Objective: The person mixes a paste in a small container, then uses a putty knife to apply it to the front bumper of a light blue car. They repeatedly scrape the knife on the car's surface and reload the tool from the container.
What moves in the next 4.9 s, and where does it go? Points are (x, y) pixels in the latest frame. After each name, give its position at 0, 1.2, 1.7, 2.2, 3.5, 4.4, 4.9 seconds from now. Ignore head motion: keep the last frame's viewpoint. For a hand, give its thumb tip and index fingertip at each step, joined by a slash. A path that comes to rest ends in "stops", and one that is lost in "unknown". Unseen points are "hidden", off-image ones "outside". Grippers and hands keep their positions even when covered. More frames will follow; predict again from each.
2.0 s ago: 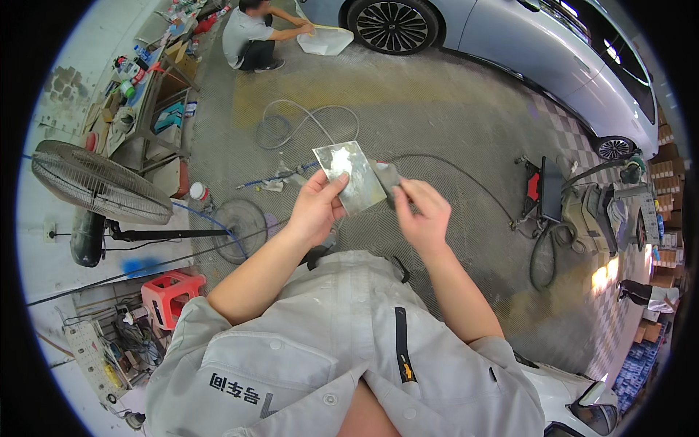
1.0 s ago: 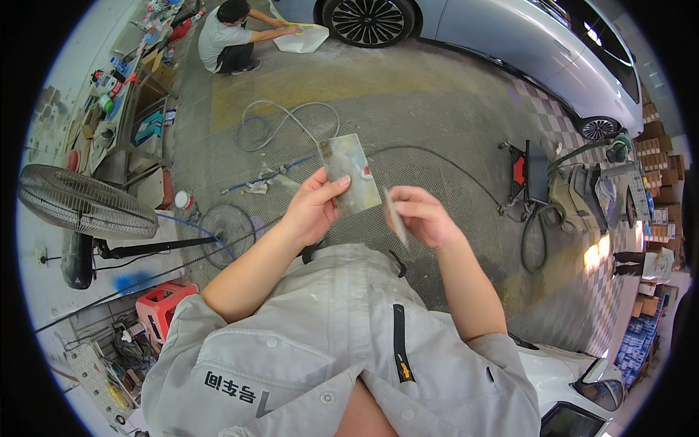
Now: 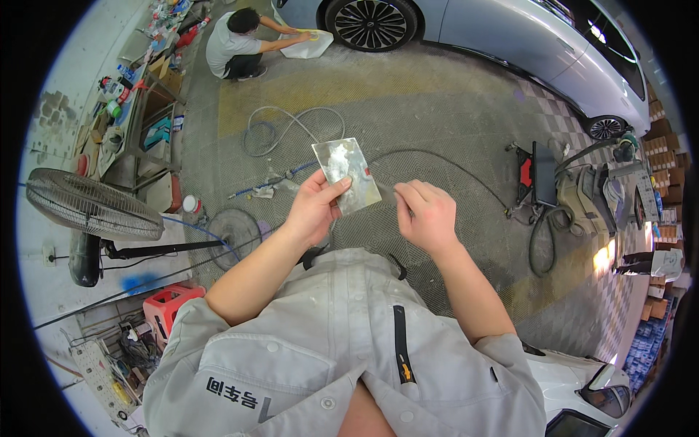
large metal putty scraper: (346, 176) (372, 153) (380, 81) (283, 98) (190, 96) (149, 73) (147, 57)
small metal putty scraper: (391, 191) (423, 169) (396, 71) (282, 83) (180, 95) (147, 70) (146, 53)
left hand: (348, 179)/(351, 169) (374, 159)/(379, 154) (379, 83)/(385, 85) (284, 97)/(288, 99) (190, 95)/(191, 96) (147, 73)/(150, 74) (145, 57)/(147, 58)
right hand: (408, 192)/(406, 189) (430, 157)/(428, 156) (406, 68)/(400, 77) (498, 168)/(502, 169) (356, 60)/(361, 62) (274, 60)/(280, 63) (243, 66)/(249, 69)

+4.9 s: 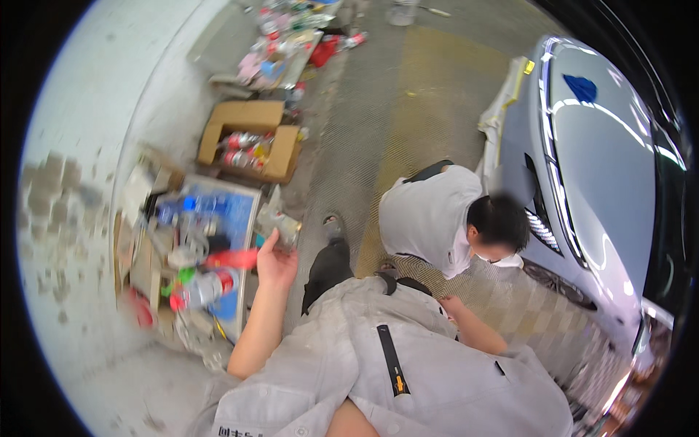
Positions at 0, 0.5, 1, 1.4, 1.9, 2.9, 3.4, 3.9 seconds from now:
large metal putty scraper: (277, 225) (277, 105) (335, 37) (400, 22) (434, 39) (308, 123) (282, 115) (336, 102)
small metal putty scraper: (273, 204) (284, 90) (351, 32) (420, 28) (442, 57) (296, 99) (283, 102) (257, 132)
left hand: (275, 229)/(278, 226) (275, 104)/(281, 103) (333, 36)/(334, 38) (396, 18)/(402, 25) (432, 34)/(433, 43) (306, 113)/(305, 122) (286, 107)/(286, 109) (338, 99)/(337, 103)
right hand: (433, 302)/(436, 306) (389, 293)/(391, 297) (420, 163)/(408, 173) (439, 53)/(425, 58) (435, 63)/(430, 62) (285, 106)/(289, 100) (274, 106)/(279, 102) (254, 132)/(254, 132)

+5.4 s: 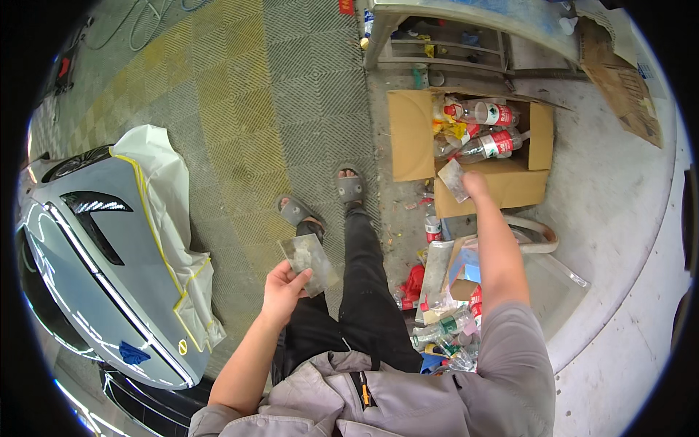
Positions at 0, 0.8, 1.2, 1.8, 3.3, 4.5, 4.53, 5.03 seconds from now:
large metal putty scraper: (308, 264) (324, 251) (294, 234) (101, 153) hidden hidden hidden hidden
small metal putty scraper: (455, 180) (451, 215) (417, 204) (196, 57) hidden hidden hidden hidden
left hand: (311, 269)/(310, 267) (323, 263)/(324, 253) (295, 253)/(294, 235) (98, 161)/(107, 146) unknown
right hand: (461, 176)/(462, 182) (464, 204)/(464, 209) (422, 210)/(422, 210) (198, 56)/(207, 52) unknown

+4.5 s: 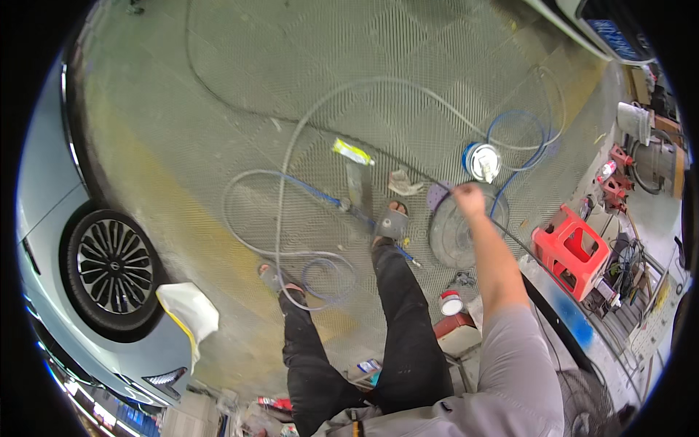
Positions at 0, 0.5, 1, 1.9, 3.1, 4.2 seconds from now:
large metal putty scraper: hidden hidden (260, 387) (279, 360) (238, 390) outside
small metal putty scraper: hidden hidden (249, 376) (280, 349) (231, 378) outside
blue putty can with silver lid: (481, 162) (482, 160) (430, 150) (224, 257) (197, 278) (197, 278)
left hand: (259, 403)/(261, 397) (271, 409)/(271, 405) (260, 395)/(259, 391) (280, 367)/(279, 367) (238, 396)/(238, 388) outside
right hand: (451, 191)/(459, 189) (471, 160)/(505, 149) (424, 163)/(446, 124) (238, 274)/(218, 262) (375, 313)/(386, 301) (347, 406)/(358, 396)

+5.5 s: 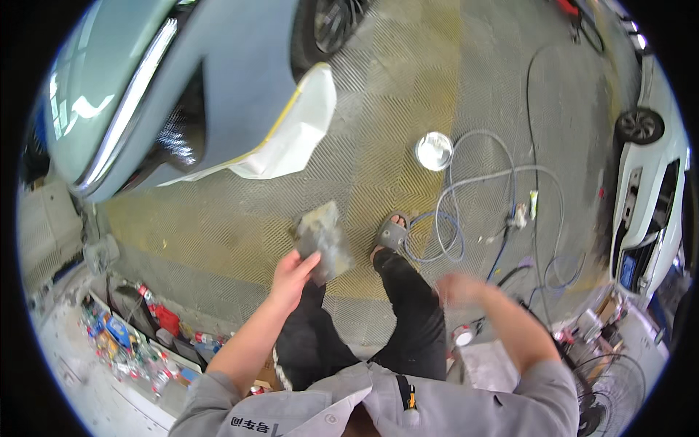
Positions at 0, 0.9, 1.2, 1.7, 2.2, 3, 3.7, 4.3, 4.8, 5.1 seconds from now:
large metal putty scraper: (324, 250) (355, 137) (336, 153) (311, 206) (301, 183) (271, 224) (274, 230) (237, 193) (312, 136) (326, 136)
small metal putty scraper: (321, 222) (363, 116) (343, 131) (367, 123) (328, 85) (307, 100) (304, 100) (271, 176) (370, 141) (360, 138)
left hand: (316, 257)/(319, 249) (353, 145)/(353, 140) (333, 159)/(335, 153) (302, 216)/(293, 216) (290, 190)/(290, 187) (267, 229)/(264, 230) (274, 235)/(268, 237) (244, 200)/(235, 192) (312, 140)/(312, 132) (322, 139)/(324, 131)
right hand: (441, 297)/(442, 301) (432, 95)/(421, 102) (361, 127)/(350, 137) (353, 133)/(351, 124) (305, 91)/(303, 87) (296, 96)/(292, 95) (289, 97)/(288, 89) (283, 184)/(277, 173) (371, 143)/(364, 136) (352, 122)/(343, 125)

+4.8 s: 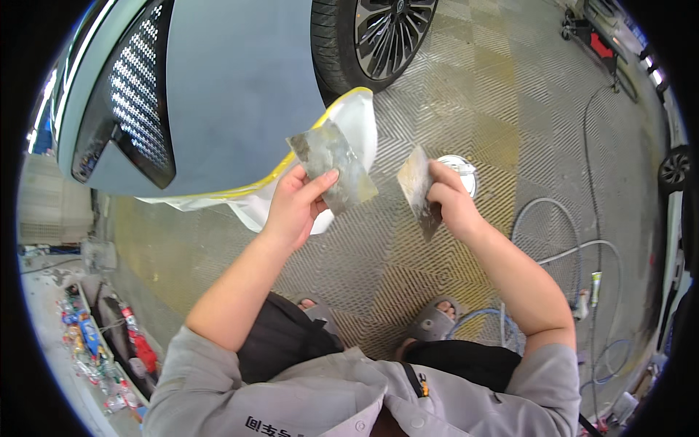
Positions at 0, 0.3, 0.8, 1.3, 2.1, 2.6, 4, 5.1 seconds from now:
large metal putty scraper: (333, 167) (354, 168) (345, 182) (331, 186) (341, 196) (335, 231) (349, 234) (340, 189)
small metal putty scraper: (419, 192) (406, 184) (382, 208) (372, 213) (379, 226) (362, 202) (372, 202) (382, 212)
left hand: (331, 171)/(335, 163) (346, 172)/(352, 161) (345, 195)/(339, 197) (330, 191)/(330, 188) (338, 199)/(347, 190) (346, 220)/(341, 238) (354, 218)/(354, 239) (335, 187)/(337, 184)
right hand: (422, 194)/(411, 184) (396, 159)/(382, 163) (385, 191)/(388, 203) (379, 210)/(374, 204) (378, 196)/(365, 196) (360, 208)/(369, 197) (366, 204)/(370, 195) (391, 203)/(390, 199)

